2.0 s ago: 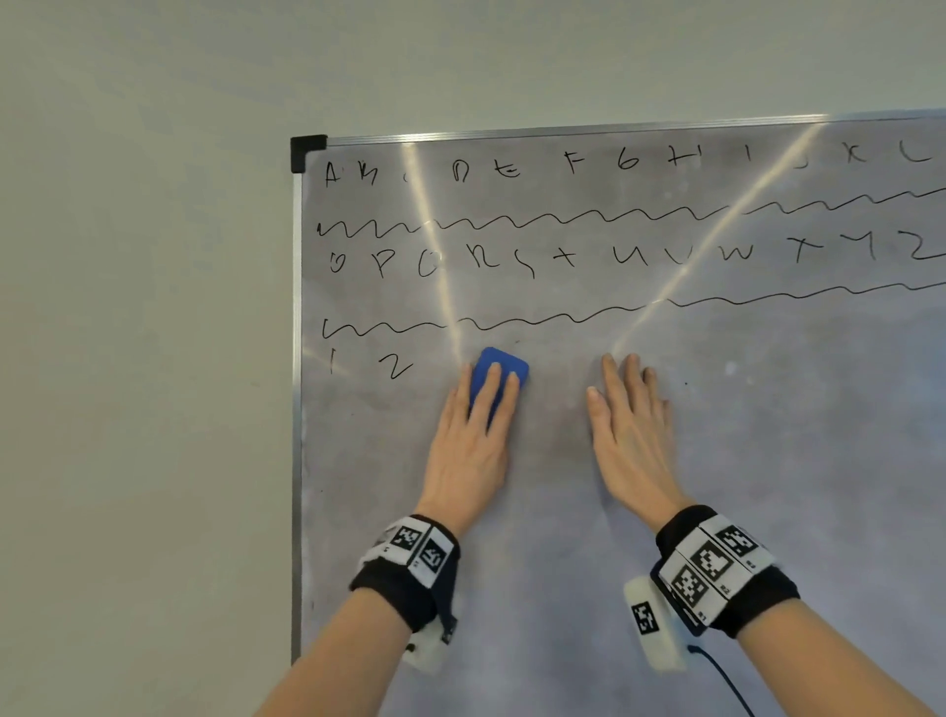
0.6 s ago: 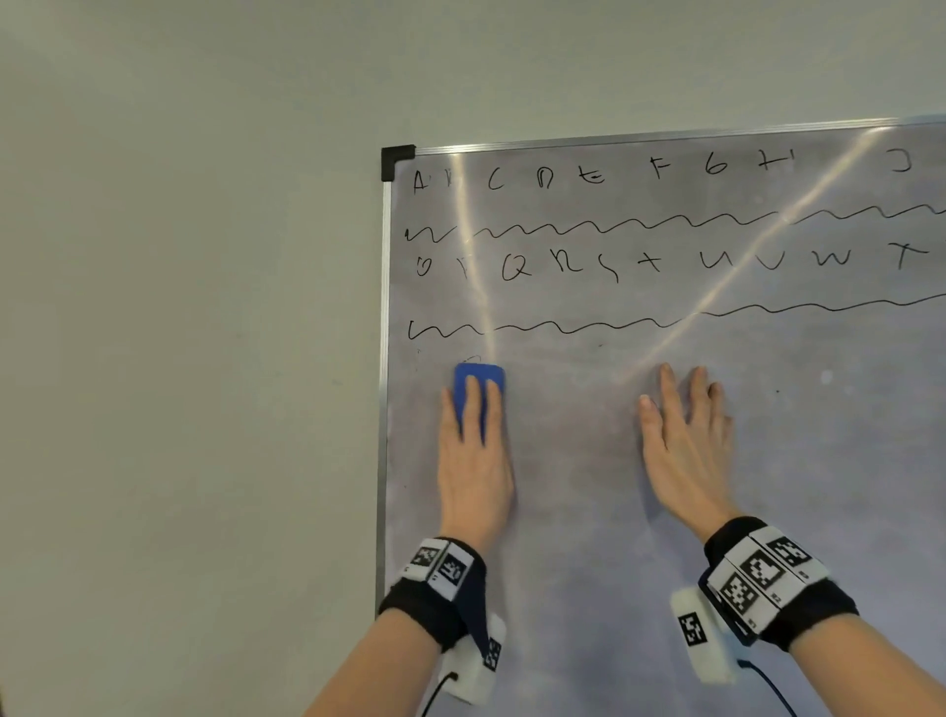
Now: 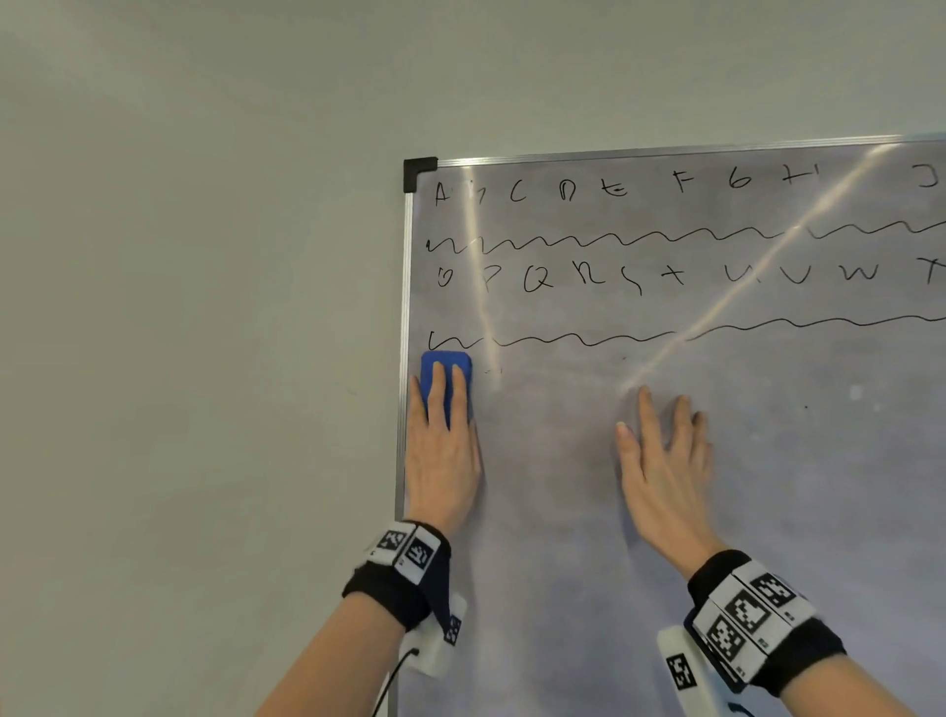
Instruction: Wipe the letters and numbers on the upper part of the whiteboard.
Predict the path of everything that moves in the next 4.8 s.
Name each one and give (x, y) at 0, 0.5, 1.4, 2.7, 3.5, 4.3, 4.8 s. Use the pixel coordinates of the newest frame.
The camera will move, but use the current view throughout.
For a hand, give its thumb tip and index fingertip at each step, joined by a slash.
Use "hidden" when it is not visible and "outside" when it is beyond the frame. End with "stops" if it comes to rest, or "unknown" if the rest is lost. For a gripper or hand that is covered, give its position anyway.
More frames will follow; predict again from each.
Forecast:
blue whiteboard eraser: (446, 387) (445, 378) (493, 395) (533, 381) (518, 358) (648, 350) (636, 349)
left hand: (461, 428)/(456, 381) (460, 422)/(452, 369) (484, 454)/(500, 390) (510, 416)/(518, 367) (468, 411)/(450, 374) (526, 353)/(503, 311) (532, 358)/(506, 314)
right hand: (628, 429)/(645, 389) (627, 434)/(647, 393) (629, 439)/(647, 396) (520, 413)/(510, 370) (502, 389)/(494, 347) (630, 385)/(627, 339) (622, 386)/(617, 338)

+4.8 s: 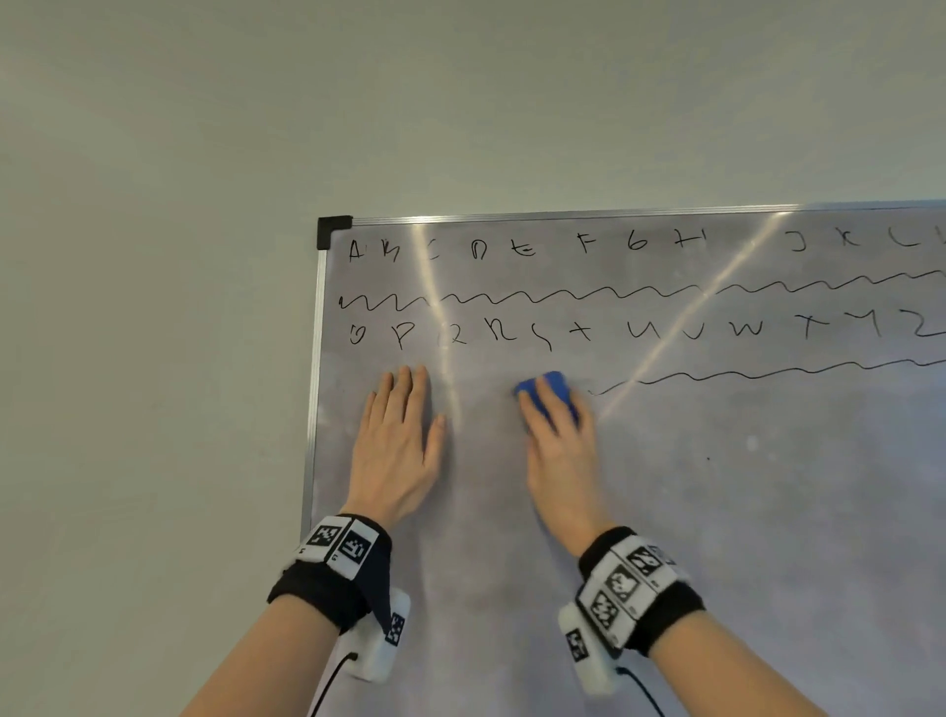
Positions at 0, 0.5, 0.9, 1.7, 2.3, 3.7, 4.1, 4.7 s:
blue whiteboard eraser: (547, 404) (658, 389) (693, 399) (661, 402) (690, 393) (923, 378) (914, 382) outside
left hand: (439, 417)/(418, 371) (547, 415)/(534, 370) (562, 415)/(540, 369) (615, 412)/(595, 366) (669, 412)/(638, 363) (737, 415)/(716, 370) (845, 399)/(800, 353) (851, 407)/(790, 364)
right hand: (536, 441)/(528, 394) (639, 415)/(639, 371) (679, 421)/(681, 381) (651, 443)/(643, 392) (681, 436)/(675, 385) (898, 395)/(909, 357) (909, 411)/(893, 372) outside

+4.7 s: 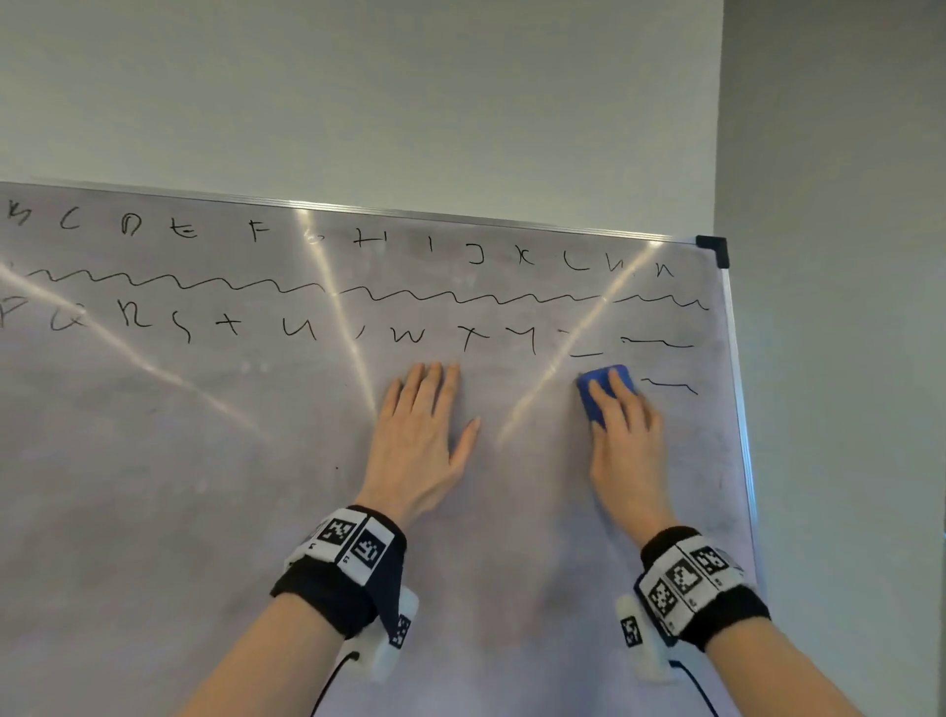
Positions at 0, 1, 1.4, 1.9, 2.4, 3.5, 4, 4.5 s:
blue whiteboard eraser: (609, 398) (673, 407) (650, 359) (586, 365) (588, 363) (560, 349) (473, 359) (451, 353)
left hand: (473, 420)/(447, 374) (482, 420)/(449, 371) (483, 417)/(449, 370) (479, 417)/(447, 371) (480, 418)/(447, 372) (452, 425)/(438, 371) (373, 413)/(349, 368) (370, 414)/(349, 367)
right hand: (601, 430)/(598, 386) (661, 438)/(660, 397) (639, 385)/(639, 345) (582, 402)/(573, 360) (586, 394)/(579, 354) (561, 380)/(553, 342) (473, 401)/(457, 353) (444, 389)/(436, 345)

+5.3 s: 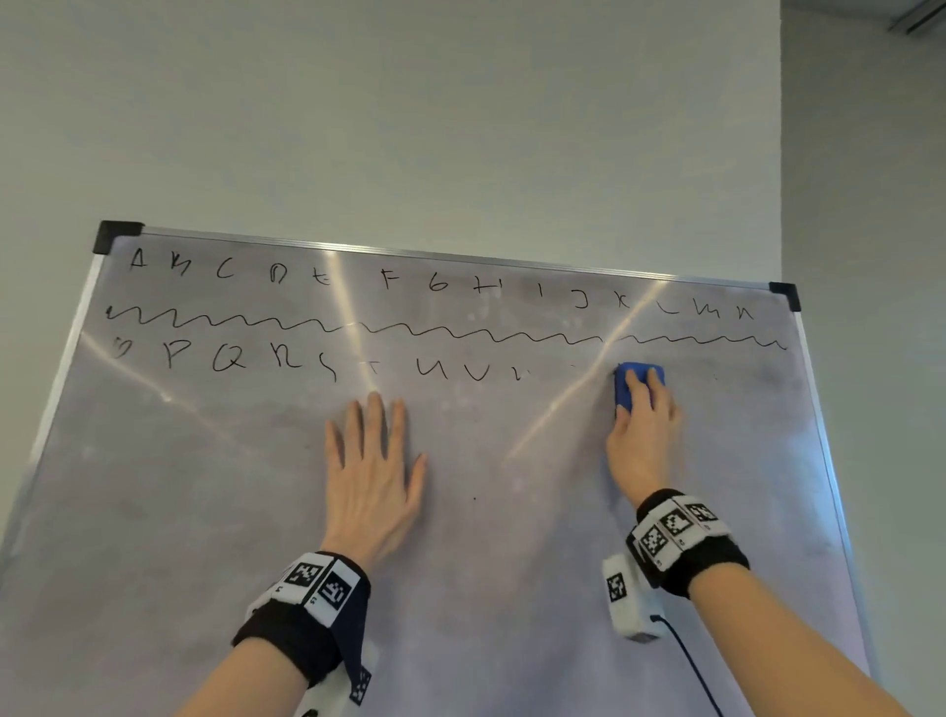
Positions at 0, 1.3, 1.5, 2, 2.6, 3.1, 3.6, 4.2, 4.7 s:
blue whiteboard eraser: (640, 392) (468, 367) (466, 378) (456, 397) (378, 383) (320, 383) (275, 370) (230, 349) (288, 362)
left hand: (420, 456)/(394, 415) (399, 455)/(379, 415) (395, 457)/(377, 415) (385, 463)/(375, 411) (240, 453)/(232, 407) (225, 457)/(227, 408) (141, 461)/(146, 413) (56, 449)/(73, 397) (92, 446)/(106, 397)
right hand: (625, 411)/(634, 376) (456, 416)/(454, 361) (472, 414)/(457, 372) (457, 435)/(442, 391) (377, 418)/(369, 376) (316, 414)/(312, 376) (266, 400)/(261, 365) (224, 404)/(209, 346) (295, 405)/(268, 357)

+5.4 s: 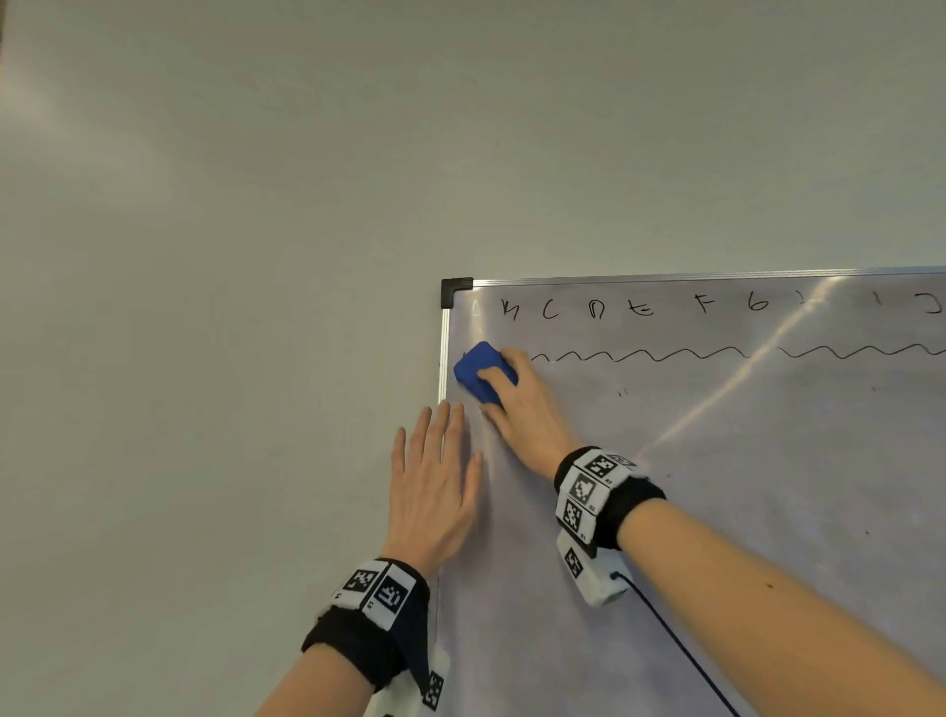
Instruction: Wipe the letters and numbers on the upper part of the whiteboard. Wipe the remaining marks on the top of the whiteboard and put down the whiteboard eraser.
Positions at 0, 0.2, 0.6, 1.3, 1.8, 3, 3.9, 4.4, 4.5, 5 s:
blue whiteboard eraser: (489, 375) (493, 383) (496, 379) (488, 358) (510, 362) (527, 375) (521, 321) (561, 381) (545, 352) (593, 369)
left hand: (474, 453)/(459, 409) (489, 430)/(488, 384) (551, 394)/(513, 359) (521, 382)/(509, 333) (535, 391)/(520, 339) (528, 413)/(544, 370) (526, 361)/(536, 312) (546, 430)/(581, 378) (532, 397)/(562, 345) (577, 419)/(612, 362)
right hand: (492, 416)/(486, 385) (506, 406)/(494, 381) (586, 422)/(586, 398) (590, 423)/(592, 395) (589, 425)/(592, 395) (609, 414)/(610, 382) (661, 414)/(647, 370) (675, 413)/(668, 370) (685, 398)/(680, 355) (713, 410)/(703, 364)

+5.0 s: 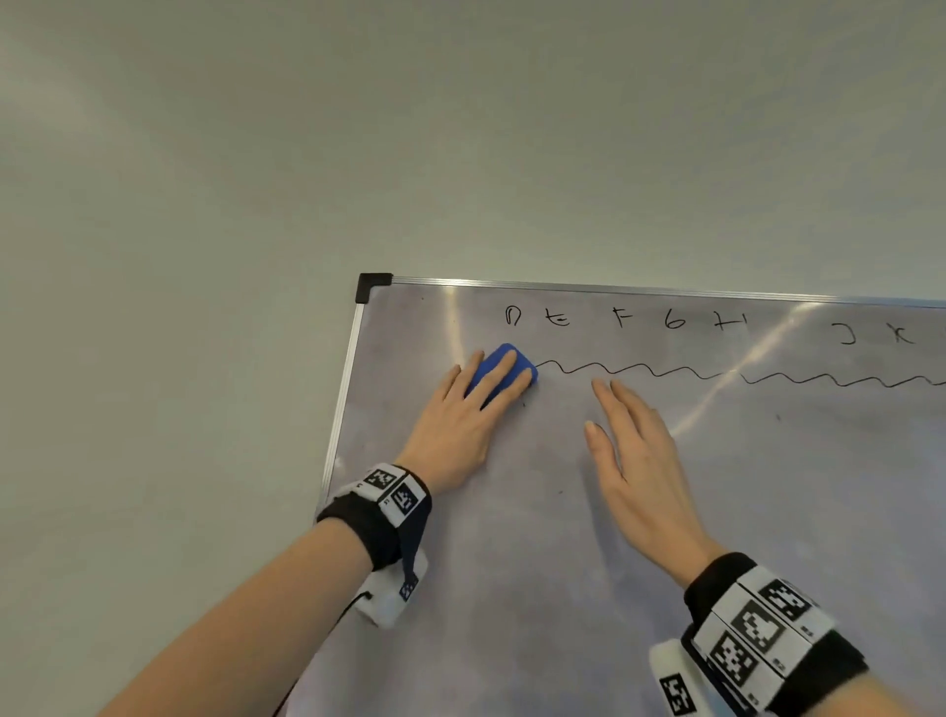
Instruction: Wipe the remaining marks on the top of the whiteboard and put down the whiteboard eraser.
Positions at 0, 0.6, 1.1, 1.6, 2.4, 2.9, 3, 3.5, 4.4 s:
blue whiteboard eraser: (501, 377) (504, 396) (543, 382) (564, 340) (606, 400) (650, 384) (647, 395) (668, 372) (666, 320)
left hand: (483, 428)/(520, 371) (489, 439)/(522, 390) (529, 429)/(561, 371) (553, 387)/(578, 325) (583, 444)/(626, 394) (627, 436)/(671, 372) (621, 446)/(671, 390) (641, 419)/(688, 361) (670, 369)/(690, 302)
right hand: (594, 428)/(597, 380) (592, 437)/(596, 393) (625, 426)/(624, 377) (683, 422)/(678, 371) (731, 433)/(720, 383) (780, 462)/(763, 411) (779, 459)/(764, 409) (816, 458)/(796, 405) (854, 449)/(834, 390)

